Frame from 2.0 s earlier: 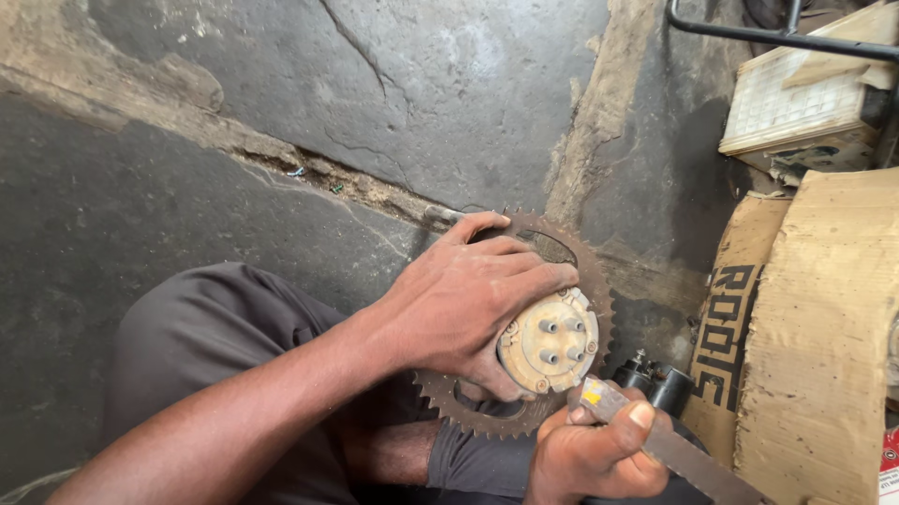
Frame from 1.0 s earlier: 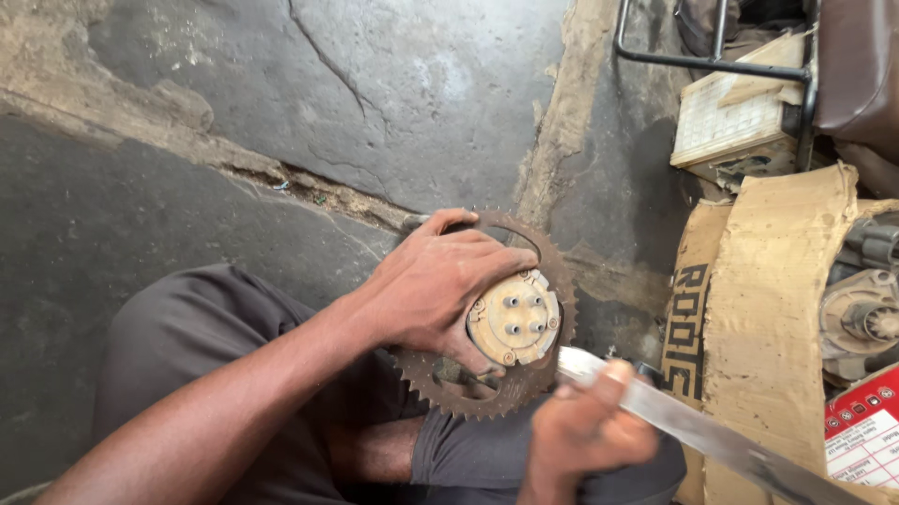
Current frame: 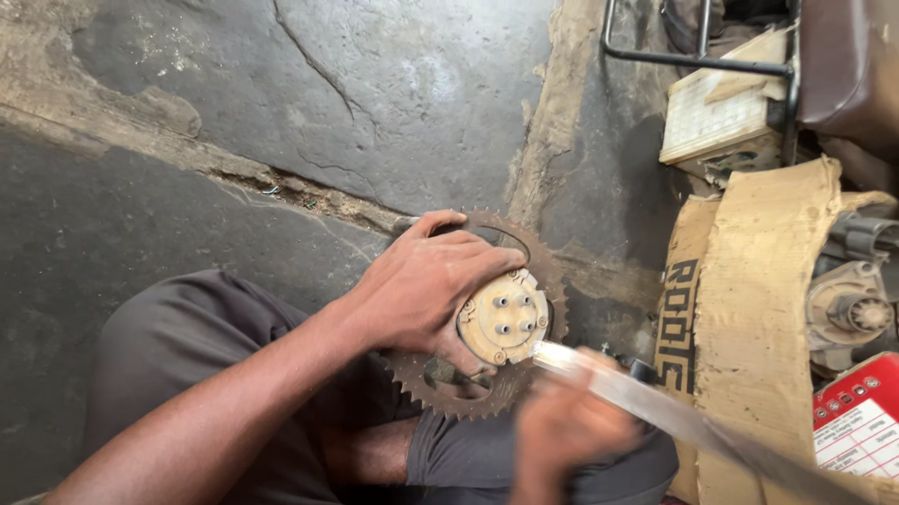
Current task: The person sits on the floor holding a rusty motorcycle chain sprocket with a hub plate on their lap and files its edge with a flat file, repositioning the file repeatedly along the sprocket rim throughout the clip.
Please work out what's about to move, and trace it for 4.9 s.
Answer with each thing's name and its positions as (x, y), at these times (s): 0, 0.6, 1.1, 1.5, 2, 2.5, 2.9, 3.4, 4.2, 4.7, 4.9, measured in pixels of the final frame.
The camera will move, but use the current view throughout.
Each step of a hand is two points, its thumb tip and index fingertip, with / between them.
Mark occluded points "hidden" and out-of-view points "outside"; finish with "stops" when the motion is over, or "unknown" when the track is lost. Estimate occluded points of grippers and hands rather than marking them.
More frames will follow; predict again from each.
round beige hub plate with rusty sprocket: (503, 317) (501, 316) (504, 310) (504, 313) (504, 317) (530, 329) (526, 319) (521, 317) stops
long flat saw blade with yellow mark: (695, 428) (705, 417) (693, 417) (683, 440) (709, 423) (732, 386) (714, 396) (704, 408) (698, 414) (694, 427) (696, 424)
left hand: (474, 384)/(518, 257) (474, 382)/(515, 255) (476, 379)/(518, 250) (473, 382)/(517, 254) (471, 377)/(526, 259) (527, 409)/(551, 271) (524, 373)/(545, 261) (523, 373)/(543, 263) stops
right hand: (606, 361)/(570, 370) (588, 357)/(560, 362) (584, 354)/(558, 365) (568, 348)/(578, 358) (593, 361)/(576, 345) (590, 384)/(575, 373) (569, 359)/(556, 363) (565, 362)/(548, 373) (568, 366)/(551, 381) (559, 368)/(540, 371) (554, 359)/(543, 363)

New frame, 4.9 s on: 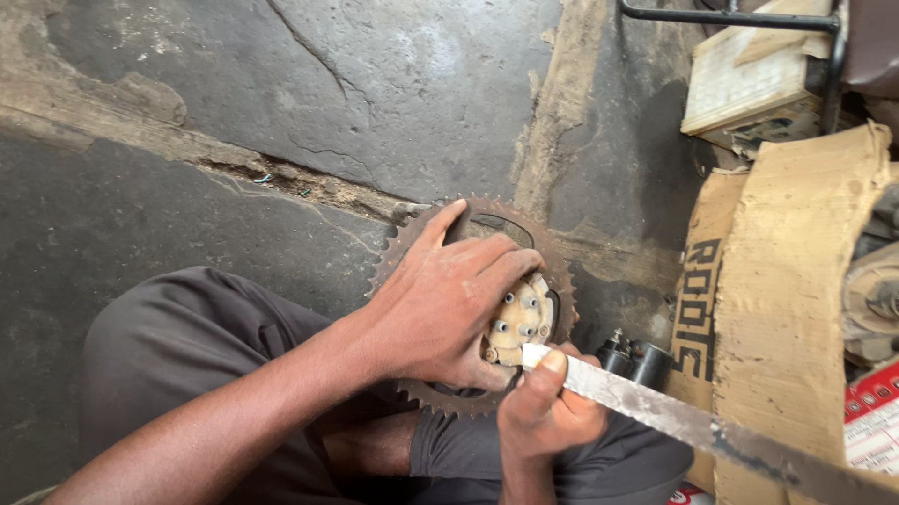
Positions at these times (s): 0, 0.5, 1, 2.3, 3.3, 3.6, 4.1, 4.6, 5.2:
long flat saw blade with yellow mark: (709, 432) (707, 451) (710, 417) (708, 421) (700, 385) (692, 376) (692, 388) (686, 402) (682, 413)
left hand: (512, 374)/(533, 257) (509, 379)/(531, 255) (511, 372)/(530, 254) (501, 379)/(529, 258) (480, 371)/(556, 279) stops
right hand: (554, 358)/(543, 360) (563, 372)/(547, 364) (565, 361)/(544, 372) (560, 369)/(551, 376) (549, 364)/(532, 373) (552, 361)/(535, 371) (544, 362)/(526, 378) (544, 366)/(526, 381) (540, 366)/(522, 375)

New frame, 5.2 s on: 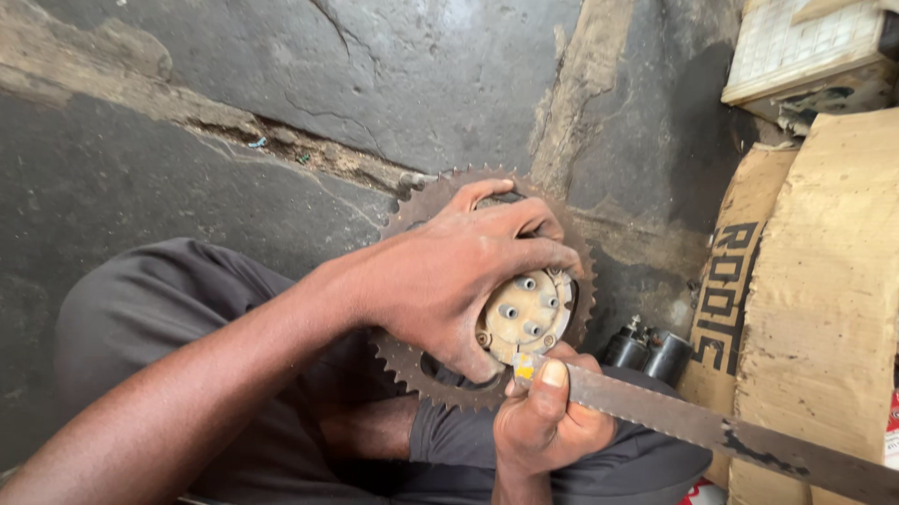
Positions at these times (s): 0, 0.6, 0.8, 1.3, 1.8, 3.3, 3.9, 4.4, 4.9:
round beige hub plate with rusty sprocket: (523, 311) (522, 311) (523, 312) (523, 312) (521, 309) (510, 312) (499, 317) (493, 313) (484, 331)
long flat saw blade with yellow mark: (721, 432) (725, 436) (725, 426) (715, 449) (705, 442) (719, 439) (716, 468) (578, 472) (598, 501)
left hand: (486, 373)/(577, 271) (487, 375)/(575, 271) (484, 374)/(575, 271) (483, 374)/(575, 269) (496, 379)/(570, 272) (486, 386)/(572, 234) (477, 402)/(534, 245) (469, 386)/(529, 235) (464, 400)/(519, 264)
right hand: (556, 367)/(533, 374) (556, 364)/(533, 372) (564, 369)/(539, 371) (553, 373)/(533, 384) (559, 369)/(534, 382) (587, 386)/(571, 364) (557, 371)/(541, 369) (541, 416)/(561, 384) (532, 393)/(547, 377)

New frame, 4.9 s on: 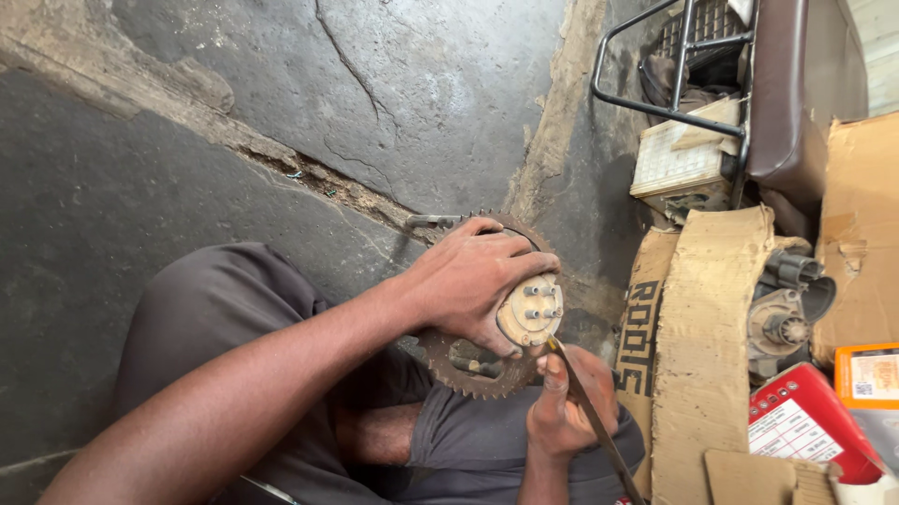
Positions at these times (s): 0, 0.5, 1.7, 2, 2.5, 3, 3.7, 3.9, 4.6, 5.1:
round beige hub plate with rusty sprocket: (528, 307) (538, 308) (534, 311) (542, 309) (551, 304) stops
long flat saw blade with yellow mark: (598, 426) (584, 426) (646, 444) (628, 432) (609, 416) (609, 410) (593, 407) stops
left hand: (510, 358)/(554, 263) (514, 353)/(563, 263) (533, 356)/(550, 255) (540, 359)/(545, 253) (545, 349)/(562, 252) stops
right hand: (550, 357)/(557, 349) (551, 359)/(569, 348) (573, 371)/(587, 351) (565, 362)/(578, 351) (555, 357)/(569, 352) (562, 353)/(573, 343) stops

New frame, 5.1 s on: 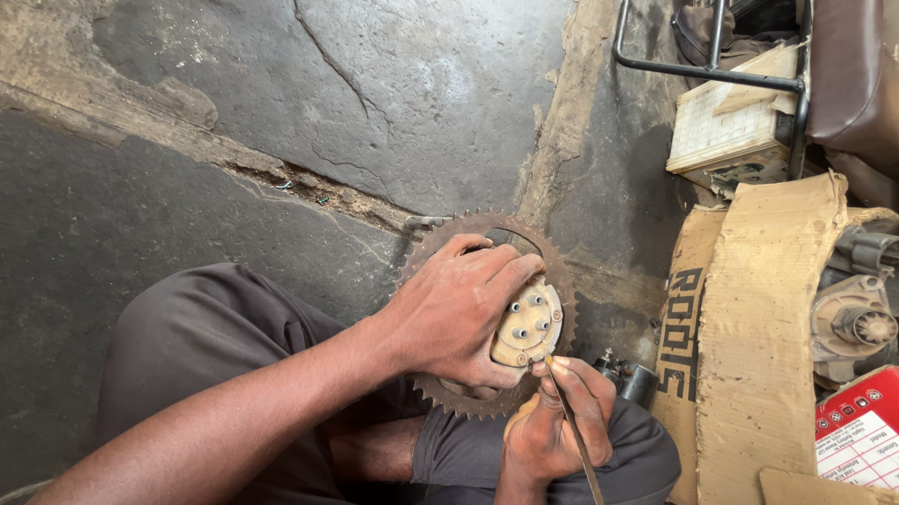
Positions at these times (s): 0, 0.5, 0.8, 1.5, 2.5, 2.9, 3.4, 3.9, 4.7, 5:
long flat saw blade with yellow mark: (580, 442) (580, 435) (585, 427) (598, 400) (584, 412) (589, 414) (592, 408) (579, 416) (576, 412) (584, 415)
right hand: (555, 374)/(557, 368) (553, 374)/(558, 368) (575, 377)/(577, 369) (587, 393)/(599, 382) (563, 372)/(569, 377) (566, 370)/(571, 372) (576, 377)/(587, 370) (557, 366)/(566, 369) (562, 365)/(571, 375) (567, 368)/(564, 378)

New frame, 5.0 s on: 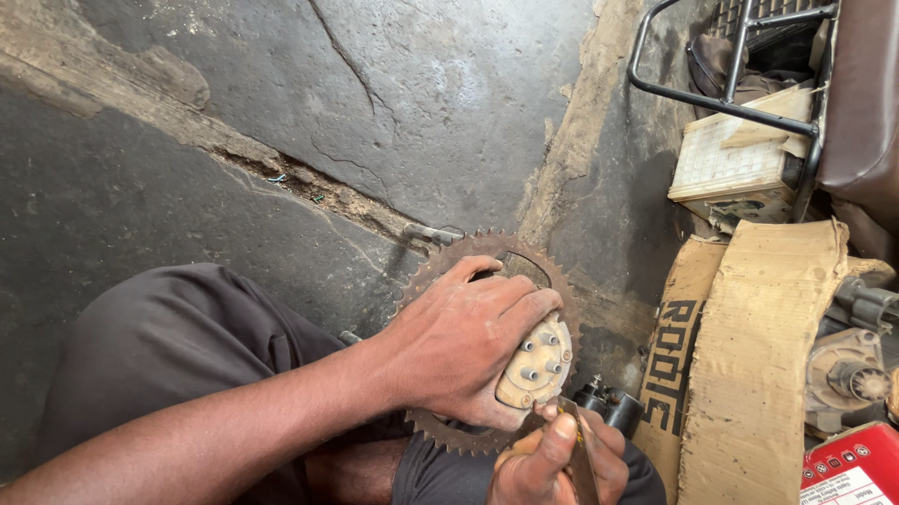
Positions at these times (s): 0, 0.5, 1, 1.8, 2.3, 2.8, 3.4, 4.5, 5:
long flat saw blade with yellow mark: (582, 467) (580, 466) (582, 476) (605, 450) (613, 488) outside (629, 501) (614, 450) (627, 481)
left hand: (540, 420)/(552, 298) (541, 421)/(553, 298) (526, 416)/(555, 301) (529, 404)/(557, 290) (535, 421)/(559, 304) (537, 444)/(559, 310) (534, 438)/(558, 305) (534, 408)/(555, 291) (522, 413)/(562, 298)
right hand: (568, 415)/(562, 423) (570, 416)/(557, 418) (561, 402)/(549, 398) (570, 413)/(592, 413) (568, 420)/(585, 406) (574, 417)/(579, 422) (578, 412)/(584, 409) (535, 406)/(520, 417) (584, 422)/(614, 404)

